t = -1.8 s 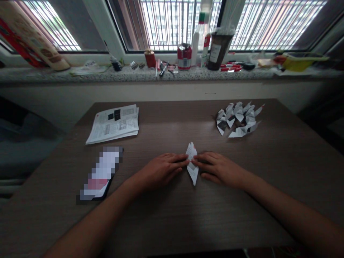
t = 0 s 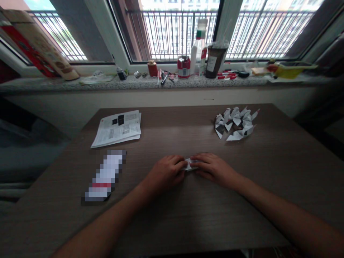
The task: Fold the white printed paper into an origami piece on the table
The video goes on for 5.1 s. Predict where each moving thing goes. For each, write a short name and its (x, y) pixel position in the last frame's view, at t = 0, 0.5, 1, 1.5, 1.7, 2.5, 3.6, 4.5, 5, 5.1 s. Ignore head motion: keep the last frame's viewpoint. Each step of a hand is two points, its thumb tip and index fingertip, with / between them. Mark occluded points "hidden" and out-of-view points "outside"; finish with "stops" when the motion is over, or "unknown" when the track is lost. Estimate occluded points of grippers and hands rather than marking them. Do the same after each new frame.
left hand: (184, 172)/(189, 166) (185, 165)/(186, 164) (183, 163)/(188, 155) (187, 174)/(193, 166) (186, 173)/(192, 163) (184, 169)/(191, 163) (187, 169)/(189, 163) (189, 174)/(190, 164) (188, 169)/(189, 166) (186, 171)/(190, 164)
right hand: (198, 172)/(190, 166) (198, 167)/(192, 162) (198, 162)/(195, 159) (199, 160)/(194, 157) (199, 161)/(194, 158) (199, 166)/(193, 163) (200, 174)/(192, 165) (199, 170)/(192, 164) (199, 168)/(192, 164) (198, 165)/(192, 163)

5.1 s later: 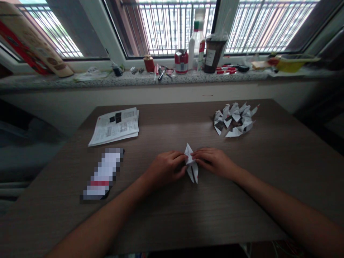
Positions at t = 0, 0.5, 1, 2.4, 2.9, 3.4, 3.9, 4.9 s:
left hand: (185, 168)/(189, 161) (186, 162)/(186, 161) (186, 160)/(187, 160) (189, 165)/(189, 155) (186, 167)/(191, 154) (188, 161)/(190, 158) (189, 160)/(191, 157) (191, 161)/(189, 160)

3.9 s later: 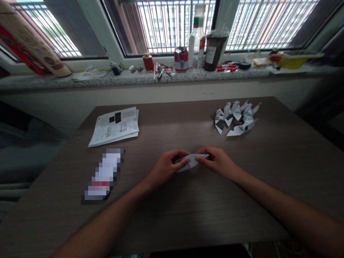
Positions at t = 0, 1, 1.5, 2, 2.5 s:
right hand: (197, 159)/(196, 158) (195, 162)/(196, 162) (194, 163)/(193, 161) (193, 166)/(192, 163) (193, 165)/(193, 165)

